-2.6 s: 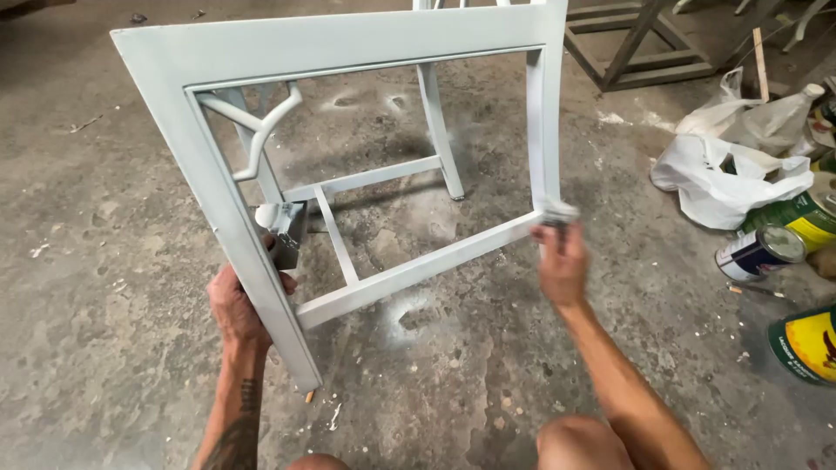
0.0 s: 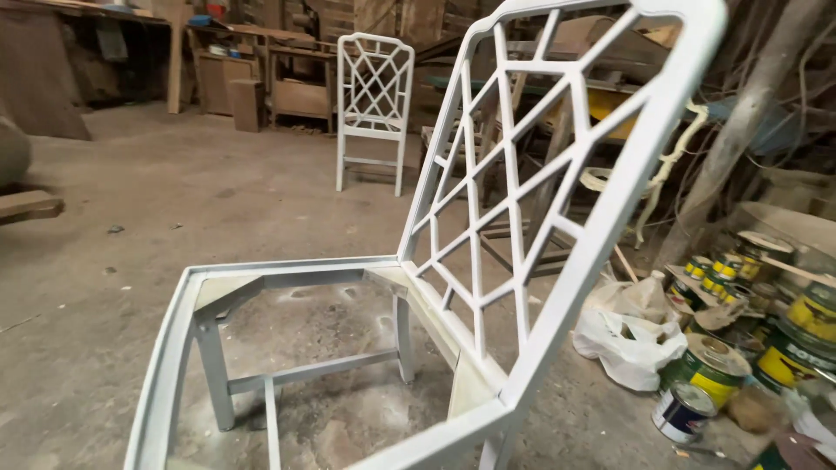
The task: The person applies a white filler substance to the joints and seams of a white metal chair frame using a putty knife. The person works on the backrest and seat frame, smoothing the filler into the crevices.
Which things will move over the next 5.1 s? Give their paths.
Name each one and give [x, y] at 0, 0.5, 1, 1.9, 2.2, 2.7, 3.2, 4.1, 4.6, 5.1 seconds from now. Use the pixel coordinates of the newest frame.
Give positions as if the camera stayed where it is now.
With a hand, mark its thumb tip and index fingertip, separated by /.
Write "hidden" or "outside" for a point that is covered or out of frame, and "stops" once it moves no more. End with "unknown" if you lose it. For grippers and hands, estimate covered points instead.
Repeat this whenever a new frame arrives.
wide metal scraper plate with white filler: hidden hidden hidden [490, 364] [495, 361] [539, 388] [523, 317] [504, 319] [481, 305] [402, 307]
small putty knife: hidden hidden [621, 407] [648, 368] [650, 389] [600, 425] [682, 386] [630, 350] [692, 336] [492, 140]

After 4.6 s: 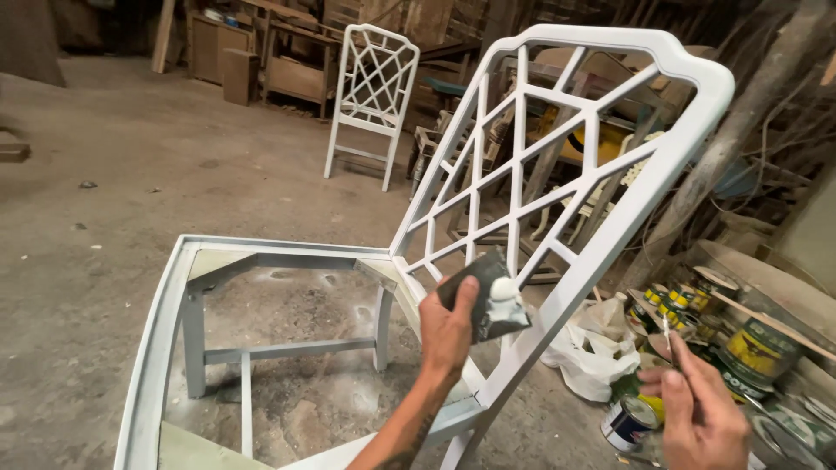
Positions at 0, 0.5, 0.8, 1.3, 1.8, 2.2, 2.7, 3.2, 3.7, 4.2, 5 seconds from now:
wide metal scraper plate with white filler: [486, 298] [404, 293] [415, 343] [417, 353] [414, 343] [413, 347] [415, 347] [413, 347] [413, 349] [411, 341] [408, 339]
small putty knife: [670, 342] [508, 148] [515, 113] [519, 104] [517, 101] [521, 102] [520, 99] [520, 99] [518, 104] stops
left hand: [472, 282]/[479, 285] [387, 279]/[383, 287] [401, 321]/[406, 328] [399, 328]/[407, 347] [391, 324]/[394, 340] [391, 325]/[371, 343] [389, 327]/[387, 339] [388, 325]/[365, 345] [388, 325]/[381, 342] [386, 324]/[380, 350] [383, 323]/[378, 350]
right hand: [670, 369]/[669, 331] [509, 156]/[502, 153] [515, 126]/[504, 123] [515, 123]/[515, 119] [517, 121]/[513, 118] [524, 117]/[516, 113] [521, 119]/[518, 116] [523, 123]/[525, 106] [510, 128]/[507, 114] [518, 125]/[512, 124] [512, 128]/[508, 122]

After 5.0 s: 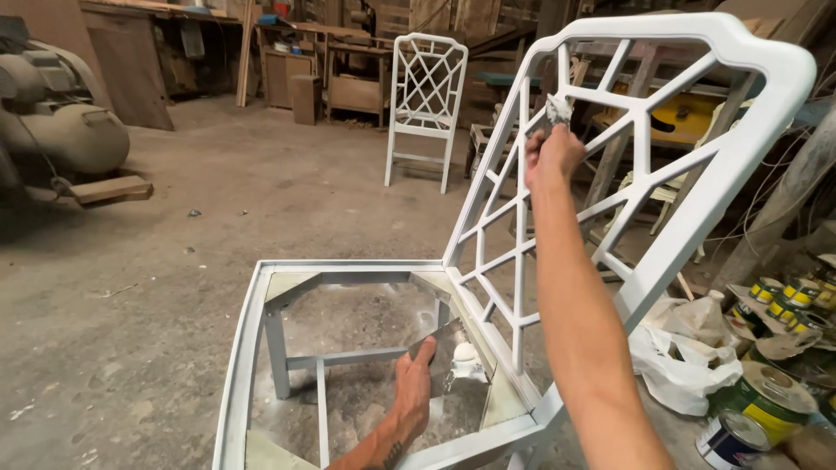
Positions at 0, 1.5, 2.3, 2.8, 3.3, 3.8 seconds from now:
wide metal scraper plate with white filler: [456, 356] [419, 312] [424, 326] [410, 358] [426, 371] [436, 381]
small putty knife: [559, 112] [504, 283] [521, 322] [529, 389] outside [614, 469]
left hand: [430, 340]/[426, 367] [399, 295]/[401, 305] [401, 325]/[404, 309] [392, 350]/[393, 350] [407, 357]/[412, 358] [419, 361]/[425, 371]
right hand: [552, 134]/[547, 129] [516, 280]/[505, 287] [528, 332]/[521, 322] [535, 406]/[545, 400] outside/[616, 459] outside/[617, 459]

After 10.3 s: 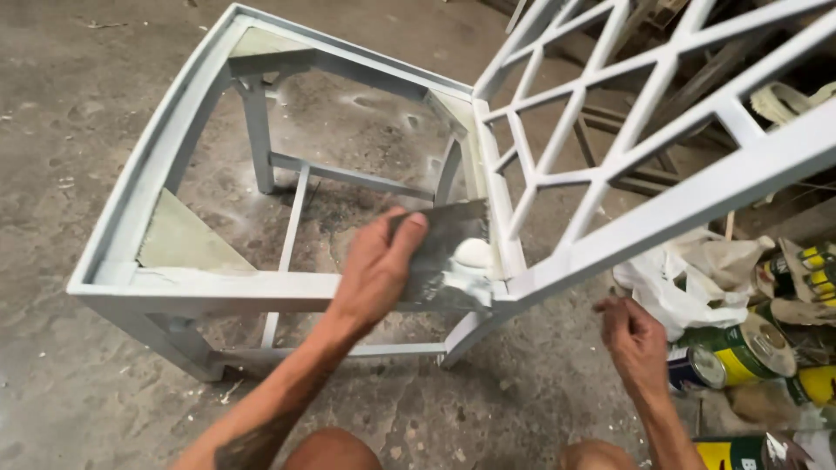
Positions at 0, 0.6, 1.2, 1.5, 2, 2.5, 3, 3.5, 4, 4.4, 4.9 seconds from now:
wide metal scraper plate with white filler: [448, 256] [411, 207] [449, 228] [450, 231] [438, 231] [441, 236] [438, 226] [407, 208] [398, 212] stops
small putty knife: hidden [625, 279] [655, 306] [676, 325] [487, 259] [487, 258] [501, 289] [605, 349] [575, 265] [554, 204] [548, 199]
left hand: [421, 217]/[435, 241] [403, 198]/[399, 185] [441, 221]/[443, 206] [443, 227]/[443, 205] [428, 234]/[427, 201] [433, 237]/[432, 208] [432, 229]/[424, 198] [399, 209]/[395, 190] [391, 217]/[391, 193] stops
right hand: [613, 303]/[593, 314] [620, 289]/[625, 279] [607, 290]/[604, 288] [682, 336]/[673, 305] [526, 300]/[502, 266] [520, 298]/[494, 261] [517, 322]/[480, 285] [622, 378]/[609, 341] [603, 274]/[597, 264] [573, 226]/[570, 217] [569, 217]/[568, 218]

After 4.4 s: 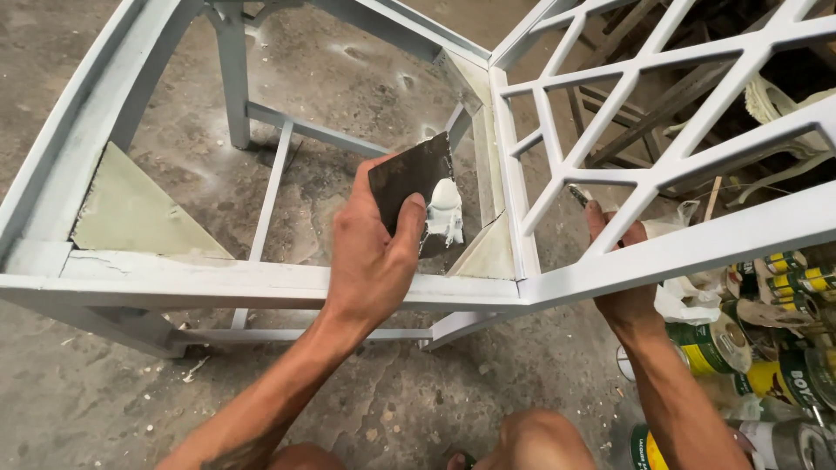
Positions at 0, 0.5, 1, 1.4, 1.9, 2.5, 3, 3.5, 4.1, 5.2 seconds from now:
right hand: [598, 223]/[596, 213] [599, 215]/[595, 215] [589, 202]/[596, 229] [589, 210]/[585, 226] [595, 213]/[592, 246] [584, 196]/[586, 228] [588, 198]/[595, 237] [587, 208]/[592, 243] [590, 209]/[596, 238] [582, 240]/[583, 206]

